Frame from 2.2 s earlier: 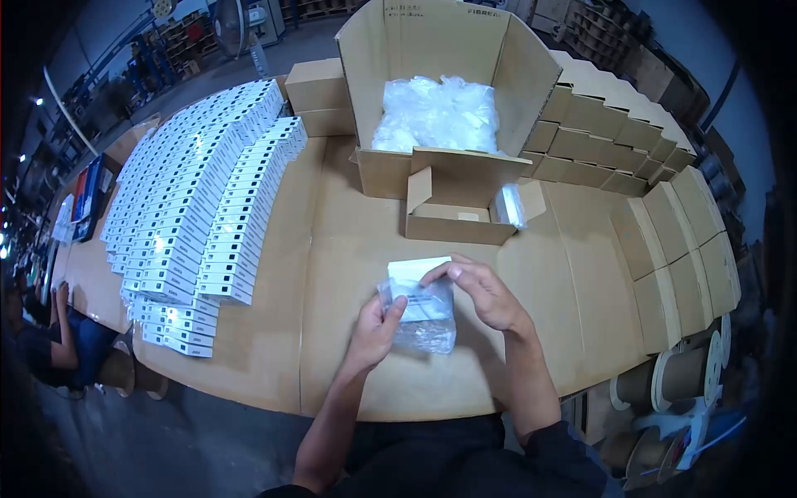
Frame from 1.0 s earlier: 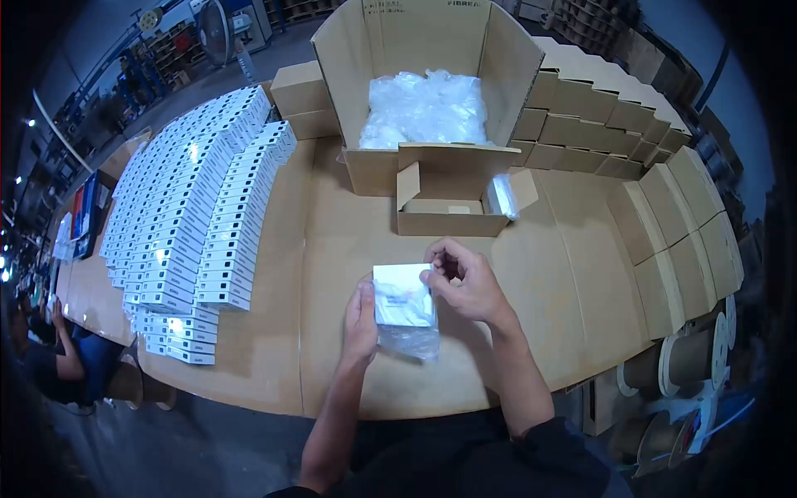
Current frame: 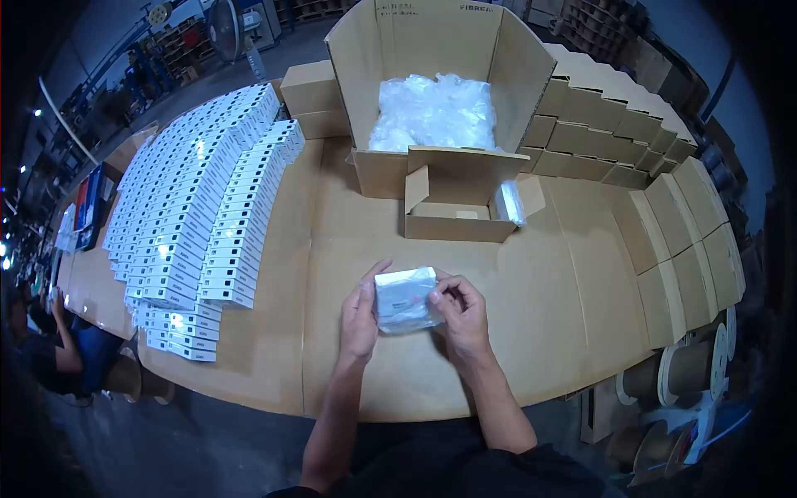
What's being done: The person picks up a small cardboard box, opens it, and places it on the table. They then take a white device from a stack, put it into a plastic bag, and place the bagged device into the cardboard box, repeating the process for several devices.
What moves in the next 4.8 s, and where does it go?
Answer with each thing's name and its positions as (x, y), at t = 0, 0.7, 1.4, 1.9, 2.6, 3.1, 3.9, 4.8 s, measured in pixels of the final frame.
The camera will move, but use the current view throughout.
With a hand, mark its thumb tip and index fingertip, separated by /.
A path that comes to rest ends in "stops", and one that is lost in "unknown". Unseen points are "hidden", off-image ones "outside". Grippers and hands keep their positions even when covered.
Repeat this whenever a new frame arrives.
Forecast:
white square device: (406, 299) (403, 301) (404, 297) (407, 293) (407, 297) (404, 294) (505, 190) (500, 201)
clear plastic bag: (407, 303) (403, 301) (399, 292) (404, 292) (406, 297) (404, 294) (506, 189) (500, 200)
left hand: (364, 278)/(383, 259) (364, 282)/(388, 274) (350, 275)/(377, 255) (388, 282)/(383, 287) (382, 275)/(374, 269) (398, 306)/(391, 276) (461, 234)/(461, 207) (438, 257)/(459, 231)
right hand: (431, 295)/(433, 289) (430, 303)/(436, 301) (412, 289)/(415, 282) (431, 269)/(441, 258) (418, 302)/(417, 285) (426, 301)/(420, 289) (514, 211)/(519, 202) (503, 211)/(507, 206)

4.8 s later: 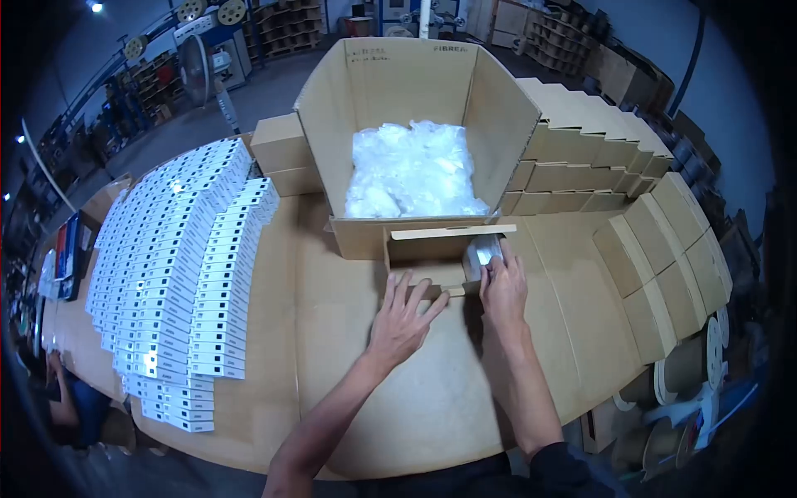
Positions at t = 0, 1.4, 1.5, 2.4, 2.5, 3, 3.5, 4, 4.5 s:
white square device: (217, 372) (213, 369) (213, 371) (390, 257) (440, 186) (451, 137) (465, 203) (477, 322) (470, 337)
clear plastic bag: hidden hidden hidden hidden hidden (411, 151) (417, 230) (414, 348) (426, 347)
left hand: (426, 320)/(446, 294) (223, 397)/(203, 375) (223, 397)/(205, 377) (352, 290)/(349, 262) (378, 216)/(386, 195) (400, 145)/(396, 145) (325, 221)/(332, 221) (390, 330)/(390, 335) (328, 334)/(329, 336)
right hand: (487, 267)/(491, 261) (251, 368)/(219, 357) (252, 367)/(220, 356) (396, 263)/(380, 268) (443, 196)/(427, 195) (425, 163)/(439, 141) (462, 220)/(466, 245) (457, 359)/(457, 342) (464, 356)/(461, 369)

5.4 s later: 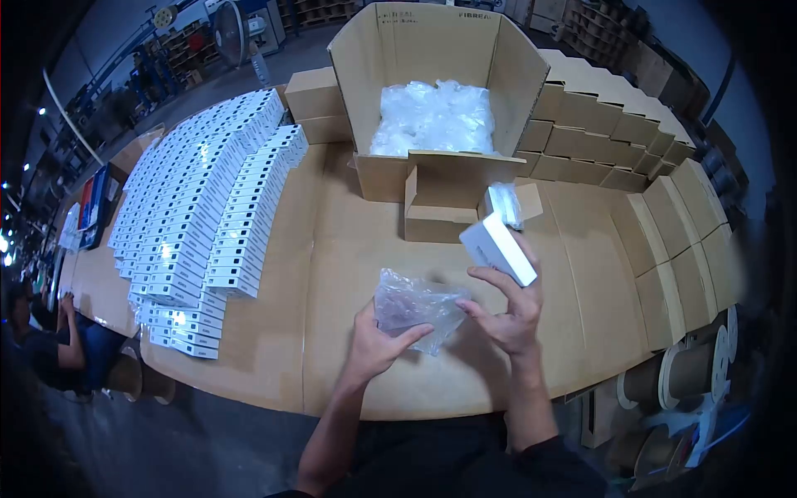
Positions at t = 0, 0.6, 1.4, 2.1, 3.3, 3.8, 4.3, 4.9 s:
white square device: (498, 251) (470, 245) (404, 265) (392, 274) (408, 305) (407, 307) (422, 303) (490, 197)
clear plastic bag: (418, 310) (417, 310) (409, 308) (398, 312) (403, 301) (402, 304) (419, 304) (488, 192)
left hand: (429, 327)/(413, 297) (426, 325)/(409, 303) (418, 317)/(400, 291) (365, 289)/(380, 276) (385, 293)/(402, 292) (372, 284)/(384, 271) (407, 309)/(410, 295) (402, 265)/(403, 218)
right hand: (459, 298)/(475, 272) (473, 273)/(458, 266) (433, 258)/(408, 251) (428, 289)/(426, 281) (426, 301)/(423, 290) (424, 316)/(417, 295) (444, 307)/(439, 287) (503, 226)/(508, 217)

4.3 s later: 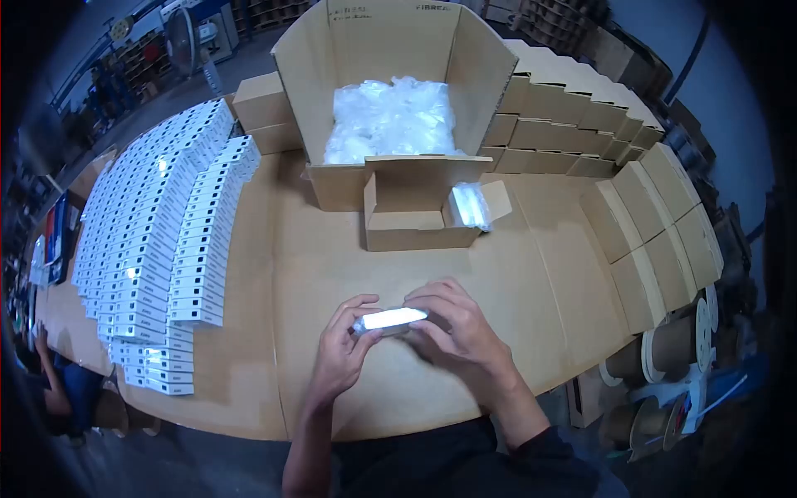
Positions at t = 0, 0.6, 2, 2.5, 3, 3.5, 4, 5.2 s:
white square device: (394, 321) (457, 202) stops
clear plastic bag: (390, 322) (454, 197) (452, 205) stops
white square device: (196, 320) (196, 320) (196, 320) (192, 318) (218, 341) (373, 195) (436, 77) (439, 145)
left hand: (378, 329)/(380, 313) (367, 281)/(364, 232) (272, 313)/(264, 297) (203, 346)/(184, 323) (221, 365)/(213, 353) (344, 229)/(332, 206) (362, 100)/(361, 101) (356, 134)/(367, 156)
right hand: (417, 324)/(410, 304) (473, 233)/(478, 224) (331, 268)/(312, 247) (225, 313)/(196, 300) (228, 323)/(212, 292) (372, 206)/(356, 203) (427, 85)/(420, 76) (436, 138)/(435, 177)

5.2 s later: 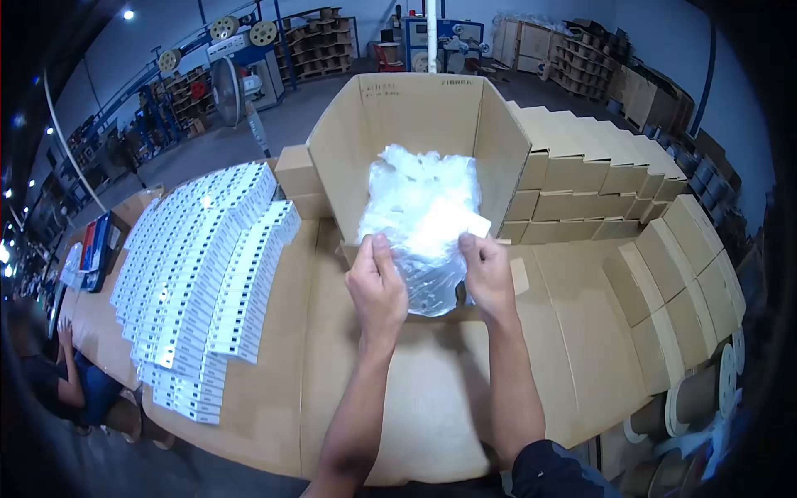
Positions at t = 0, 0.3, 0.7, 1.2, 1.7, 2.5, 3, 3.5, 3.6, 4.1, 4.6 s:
white square device: (458, 233) (436, 348) (427, 349) (424, 367) (439, 366) (389, 354) (388, 373) (381, 366) (382, 366) (390, 381) (396, 382)
clear plastic bag: (421, 261) (385, 339) (379, 374) (395, 397) (390, 368) (394, 396) (393, 398) (379, 395) (379, 392) (386, 388) (393, 381)
left hand: (379, 233)/(390, 248) (337, 312)/(356, 321) (342, 362)/(322, 345) (384, 357)/(377, 361) (412, 391)/(379, 349) (404, 405)/(381, 375) (401, 406)/(382, 370) (352, 379)/(366, 363) (353, 378)/(366, 362) (352, 378)/(361, 354) (354, 374)/(369, 352)
right hand: (451, 233)/(451, 266) (421, 363)/(425, 362) (409, 374)/(415, 367) (415, 389)/(421, 382) (425, 391)/(430, 383) (415, 358)/(442, 337) (407, 356)/(418, 345) (420, 364)/(422, 349) (414, 380)/(416, 364) (426, 374)/(425, 369) (408, 386)/(417, 355)

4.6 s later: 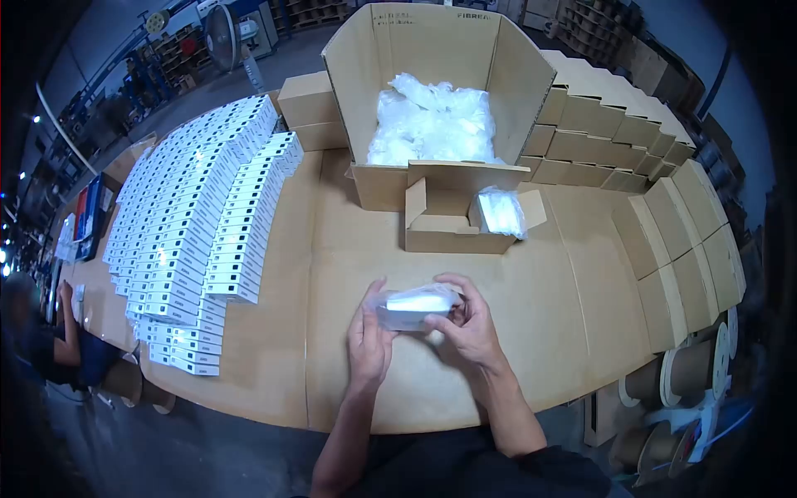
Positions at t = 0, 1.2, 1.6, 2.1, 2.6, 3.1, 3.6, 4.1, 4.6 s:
white square device: (417, 310) (425, 314) (428, 317) (490, 205) (486, 200) (476, 209) stops
clear plastic bag: (415, 308) (416, 311) (422, 319) (490, 202) (486, 197) (476, 208) stops
white square device: (232, 296) (232, 296) (232, 296) (232, 296) (232, 296) (232, 296) (232, 296) (227, 290) (253, 316)
left hand: (368, 304)/(383, 280) (393, 305)/(381, 277) (415, 326)/(421, 308) (410, 283)/(402, 235) (411, 274)/(411, 229) (407, 274)/(410, 228) (324, 305)/(313, 276) (234, 317)/(218, 293) (252, 339)/(246, 327)
right hand: (428, 316)/(437, 281) (436, 324)/(433, 303) (449, 328)/(446, 305) (509, 238)/(518, 231) (490, 223)/(498, 216) (482, 222)/(485, 227) (379, 260)/(371, 230) (262, 294)/(236, 277) (271, 305)/(262, 278)

